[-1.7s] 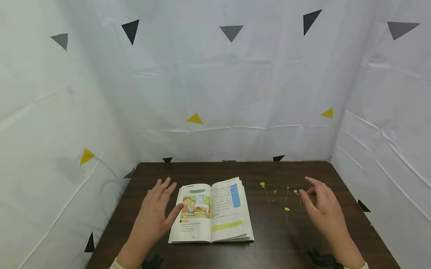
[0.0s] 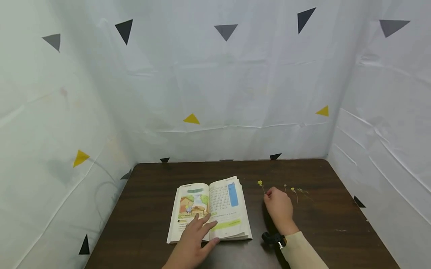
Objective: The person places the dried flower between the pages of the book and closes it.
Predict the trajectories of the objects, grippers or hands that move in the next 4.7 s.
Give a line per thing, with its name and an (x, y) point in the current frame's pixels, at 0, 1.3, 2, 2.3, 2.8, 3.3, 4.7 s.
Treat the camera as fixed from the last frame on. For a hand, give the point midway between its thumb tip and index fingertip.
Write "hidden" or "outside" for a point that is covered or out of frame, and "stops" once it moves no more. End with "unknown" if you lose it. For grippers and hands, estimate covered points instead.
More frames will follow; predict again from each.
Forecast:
long-stemmed yellow dried flower: (263, 188) (256, 188) (230, 188) (220, 192) (215, 194) (216, 194) (211, 196)
left hand: (220, 227) (225, 237) (225, 238) (225, 238) (210, 214) (210, 211) (215, 210)
right hand: (266, 193) (259, 198) (230, 197) (220, 198) (217, 202) (218, 200) (240, 216)

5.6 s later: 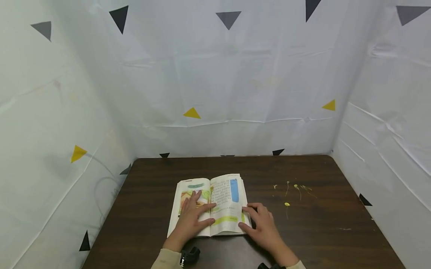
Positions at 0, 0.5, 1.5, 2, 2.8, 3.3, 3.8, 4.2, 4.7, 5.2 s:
left hand: (217, 209) (217, 209) (212, 216) (189, 212) (224, 218) stops
right hand: (242, 211) (230, 216) (226, 221) (226, 226) (226, 225) (230, 239) (277, 218) (283, 215) (290, 214) (289, 210)

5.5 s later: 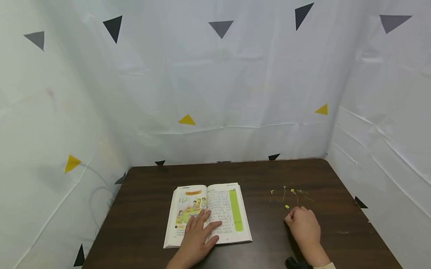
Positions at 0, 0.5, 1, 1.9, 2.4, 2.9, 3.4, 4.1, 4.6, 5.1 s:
short-stemmed yellow dried flower: (288, 209) (287, 210) (283, 211) (257, 205) (229, 202) (217, 204) (215, 206) stops
right hand: (289, 216) (288, 216) (286, 215) (261, 209) (234, 207) (221, 207) (218, 208) stops

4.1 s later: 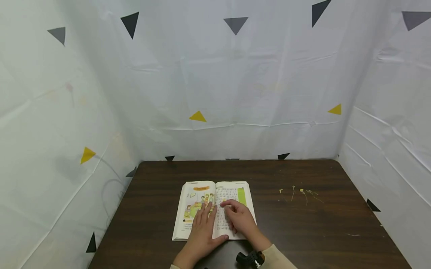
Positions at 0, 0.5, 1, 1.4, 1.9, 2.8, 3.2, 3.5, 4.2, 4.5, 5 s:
right hand: (224, 204) (223, 203) (224, 202) (224, 204) (247, 220) (251, 221) (250, 221) (248, 219) (246, 219) (246, 220) (247, 211)

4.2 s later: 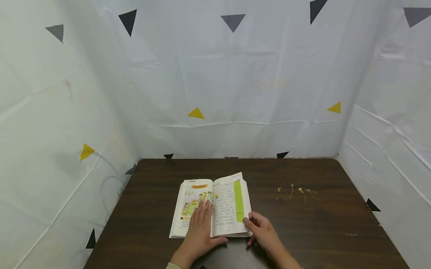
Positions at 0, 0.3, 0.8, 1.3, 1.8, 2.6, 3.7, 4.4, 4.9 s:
left hand: (222, 218) (223, 218) (223, 218) (210, 216) (195, 213) (224, 212) (227, 215) stops
right hand: (243, 217) (243, 218) (244, 209) (245, 218) (245, 218) (244, 218) (254, 225) (313, 197) (311, 193)

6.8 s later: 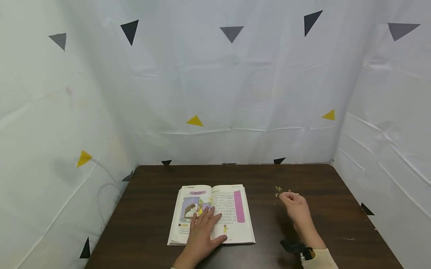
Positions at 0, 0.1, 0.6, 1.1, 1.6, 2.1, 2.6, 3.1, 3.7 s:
branched dried flower sprig: (279, 191) (272, 192) (250, 195) (223, 203) (216, 209) (212, 211) (212, 207) stops
left hand: (225, 221) (225, 221) (226, 221) (222, 219) (217, 217) (218, 218) (219, 218) (223, 219) (226, 221)
right hand: (278, 194) (271, 195) (249, 196) (223, 206) (220, 206) (217, 208) (220, 207) (236, 225) (245, 229)

